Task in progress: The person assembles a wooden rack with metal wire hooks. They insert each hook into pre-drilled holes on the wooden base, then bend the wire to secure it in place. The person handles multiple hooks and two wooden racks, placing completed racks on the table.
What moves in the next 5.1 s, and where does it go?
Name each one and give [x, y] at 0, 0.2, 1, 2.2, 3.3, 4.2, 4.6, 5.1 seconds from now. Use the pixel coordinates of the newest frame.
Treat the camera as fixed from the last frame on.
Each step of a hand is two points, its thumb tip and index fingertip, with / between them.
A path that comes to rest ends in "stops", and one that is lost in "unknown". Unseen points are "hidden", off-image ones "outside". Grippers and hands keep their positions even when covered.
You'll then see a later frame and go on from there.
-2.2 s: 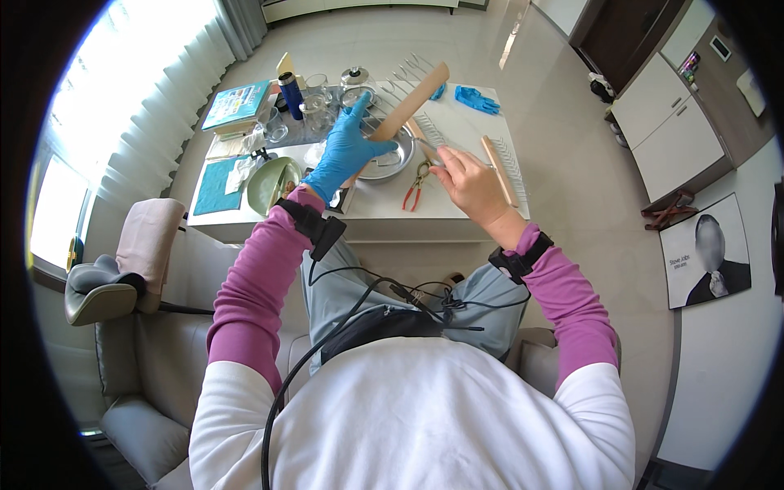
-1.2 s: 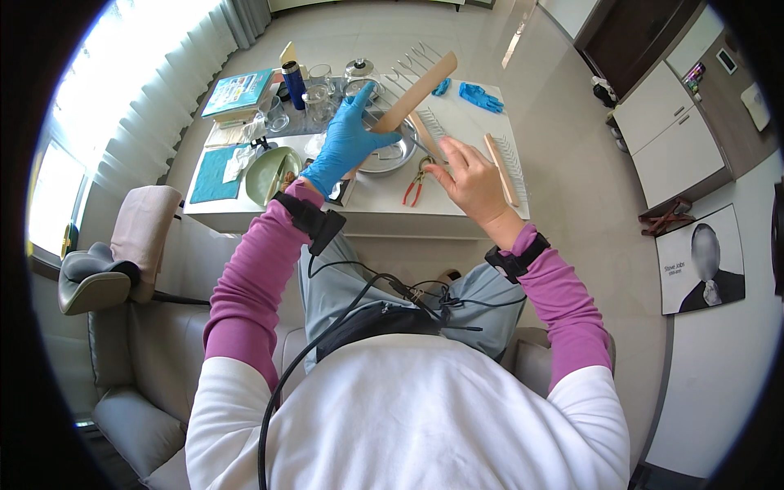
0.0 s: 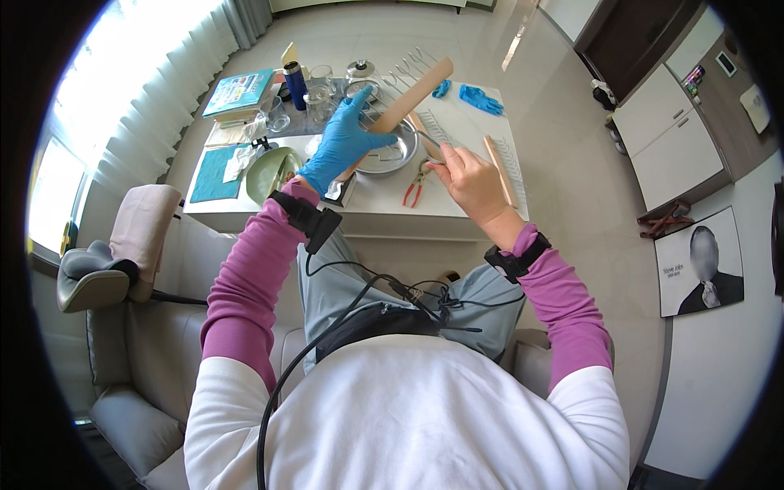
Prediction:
wooden rack with wire prongs: [397, 113] [398, 111] [395, 111] [414, 111] [410, 115] [406, 115] [411, 117] [414, 118]
metal hanger hook: [431, 141] [433, 141] [438, 145] [456, 139] [451, 145] [436, 148] [446, 150] [442, 162]
left hand: [394, 140]/[369, 87] [393, 139]/[368, 85] [392, 138]/[366, 88] [394, 152]/[366, 90] [384, 156]/[362, 112] [379, 159]/[358, 117] [384, 160]/[363, 116] [375, 161]/[356, 110]
right hand: [431, 167]/[446, 147] [430, 166]/[447, 149] [429, 162]/[447, 140] [471, 141]/[455, 152] [468, 143]/[453, 162] [443, 165]/[456, 158] [453, 160]/[458, 153] [449, 165]/[442, 177]

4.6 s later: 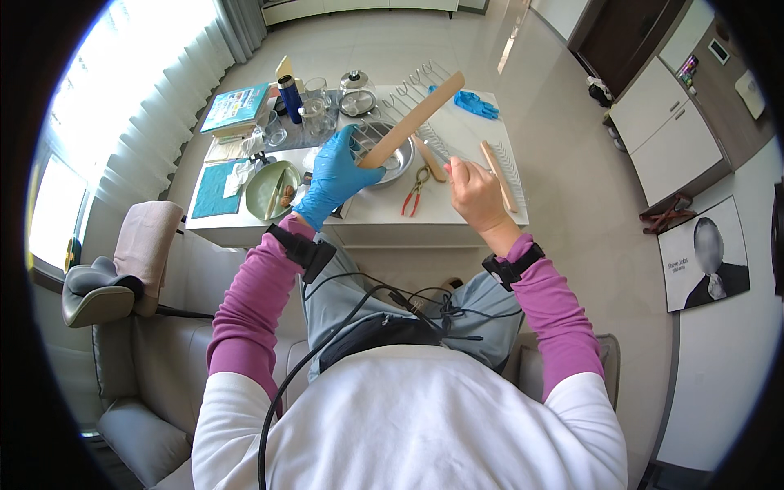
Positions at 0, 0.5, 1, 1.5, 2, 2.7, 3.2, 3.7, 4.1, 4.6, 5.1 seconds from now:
wooden rack with wire prongs: [404, 127] [406, 129] [403, 133] [406, 158] [408, 113] [410, 107] [405, 120] [413, 113] [406, 117] [408, 136] [409, 117]
metal hanger hook: [440, 159] [436, 171] [437, 162] [450, 126] [452, 147] [438, 161] [441, 153] [446, 167] [445, 156] [438, 160] [437, 173]
left hand: [379, 172]/[356, 129] [370, 174]/[348, 123] [378, 175]/[358, 136] [390, 179]/[387, 188] [379, 156]/[354, 107] [375, 152]/[350, 91] [377, 163]/[351, 117] [374, 158]/[355, 95] [376, 163]/[353, 108] [379, 178]/[360, 143] [374, 167]/[343, 110]
right hand: [448, 169]/[452, 162] [443, 174]/[437, 186] [438, 174]/[448, 158] [453, 149]/[460, 126] [463, 157]/[463, 154] [464, 148]/[443, 170] [447, 166]/[461, 156] [464, 155]/[446, 167] [458, 150]/[441, 166] [447, 166]/[456, 167] [456, 161]/[443, 174]

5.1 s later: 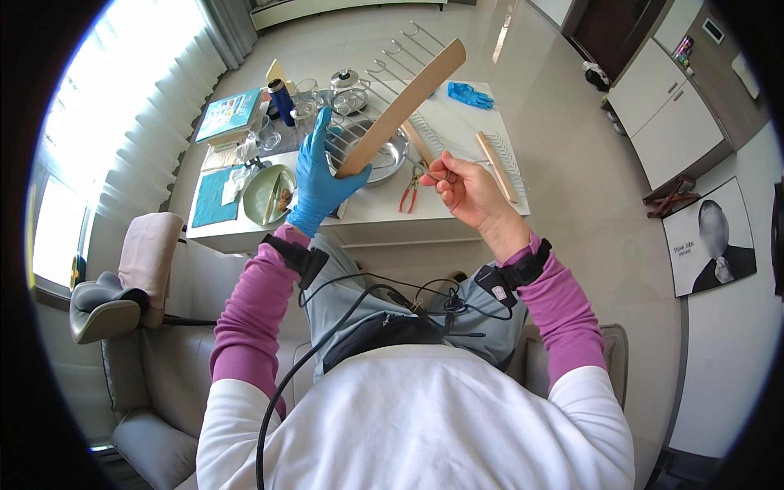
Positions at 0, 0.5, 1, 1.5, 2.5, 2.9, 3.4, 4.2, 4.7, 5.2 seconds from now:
wooden rack with wire prongs: [397, 113] [397, 132] [396, 128] [396, 111] [394, 117] [399, 120] [387, 111] [395, 125] [398, 111] [393, 118]
metal hanger hook: [429, 168] [429, 152] [432, 151] [439, 151] [435, 148] [431, 169] [429, 134] [432, 147] stops
left hand: [365, 166]/[329, 111] [370, 174]/[348, 147] [371, 169]/[348, 133] [364, 163]/[328, 108] [370, 165]/[342, 116] [363, 165]/[332, 109] [366, 158]/[343, 124] [369, 169]/[346, 132] [365, 163]/[329, 107] [369, 166]/[344, 122]
right hand: [448, 155]/[435, 169] [437, 165]/[446, 155] [438, 159]/[450, 165] [447, 148]/[431, 165] [445, 150]/[445, 150] [446, 156]/[438, 168] [432, 155]/[443, 140] [439, 159]/[448, 155] [447, 154]/[437, 167] [443, 152]/[435, 157]

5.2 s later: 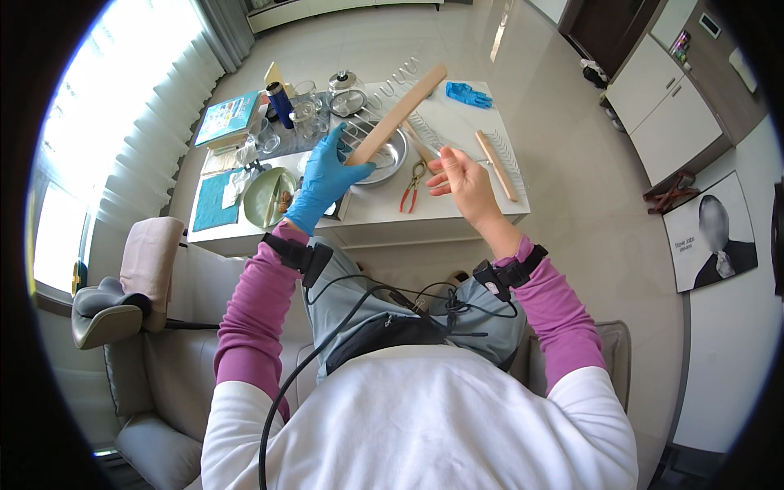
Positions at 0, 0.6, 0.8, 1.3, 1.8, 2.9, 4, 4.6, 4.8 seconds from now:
wooden rack with wire prongs: [392, 119] [393, 120] [398, 104] [392, 121] [393, 139] [405, 120] [397, 127] stops
left hand: [369, 167]/[343, 123] [367, 167]/[344, 126] [366, 157]/[331, 99] [363, 167]/[336, 115] [370, 181]/[345, 152] [374, 162]/[342, 104] [384, 181]/[353, 142] [388, 192]/[363, 141] [386, 188]/[359, 137]
right hand: [443, 151]/[434, 156] [444, 145]/[444, 152] [451, 140]/[439, 153] [443, 146]/[430, 161] [432, 165]/[443, 169] [429, 151]/[438, 144] [436, 152]/[434, 144] [423, 154]/[423, 145] [422, 153]/[424, 144]

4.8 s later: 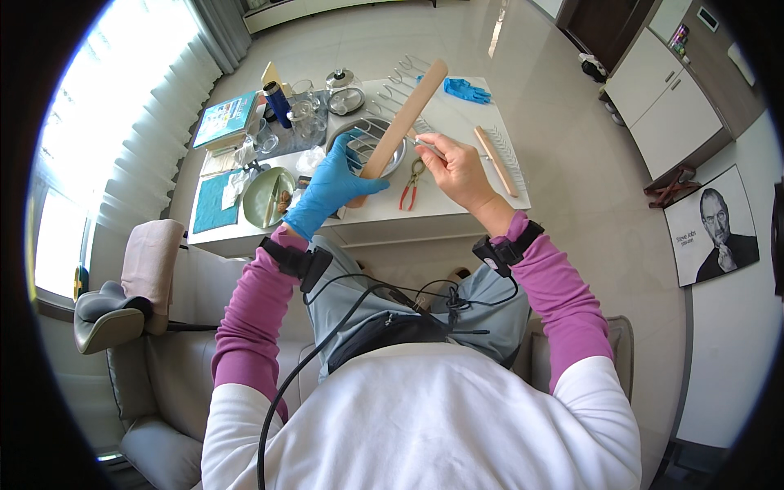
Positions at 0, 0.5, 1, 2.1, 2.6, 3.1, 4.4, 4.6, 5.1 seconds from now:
wooden rack with wire prongs: [398, 127] [403, 126] [397, 122] [396, 118] [394, 120] [404, 121] [389, 121] [381, 118] [403, 134]
left hand: [384, 186]/[356, 135] [384, 182]/[356, 130] [381, 179]/[355, 131] [384, 173]/[356, 129] [384, 174]/[353, 129] [383, 175]/[351, 120] [377, 176]/[350, 129] [373, 175]/[346, 137] [384, 188]/[355, 133]
right hand: [419, 150]/[421, 141] [419, 153]/[426, 141] [430, 154]/[435, 141] [441, 144]/[446, 139] [435, 142]/[435, 133] [427, 140]/[428, 136] [433, 136]/[429, 124] [445, 135]/[438, 126] [419, 152]/[421, 150]

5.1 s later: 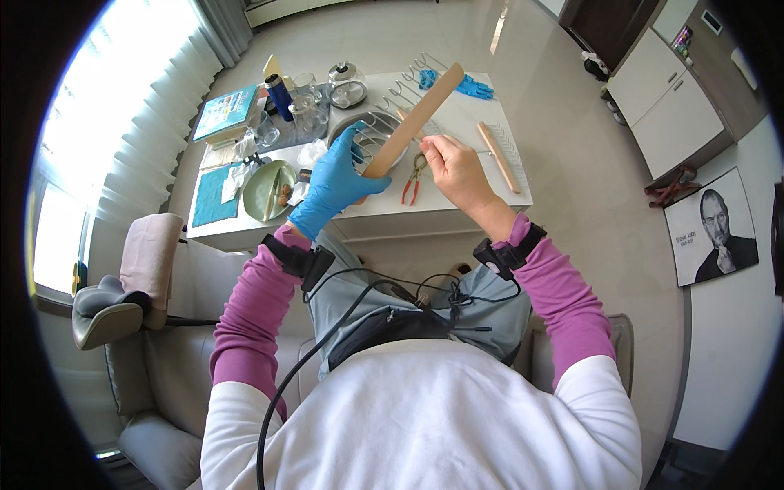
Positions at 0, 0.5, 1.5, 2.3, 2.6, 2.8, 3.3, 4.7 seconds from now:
wooden rack with wire prongs: [408, 127] [411, 135] [390, 142] [389, 154] [386, 152] [389, 152] [389, 147] [383, 133]
metal hanger hook: [424, 142] [424, 152] [425, 162] [435, 148] [438, 152] [439, 149] [440, 149] [426, 136]
left hand: [387, 182]/[359, 126] [382, 193]/[358, 128] [345, 129]/[380, 157] [346, 172]/[370, 131] [361, 168]/[374, 146] [370, 173]/[376, 149] [378, 177]/[376, 143] [386, 177]/[369, 140]
right hand: [424, 145]/[426, 144] [421, 163]/[418, 164] [440, 172]/[416, 151] [447, 132]/[446, 121] [444, 129]/[443, 134] [445, 127]/[442, 134] [451, 126]/[442, 142] [445, 112]/[437, 135]

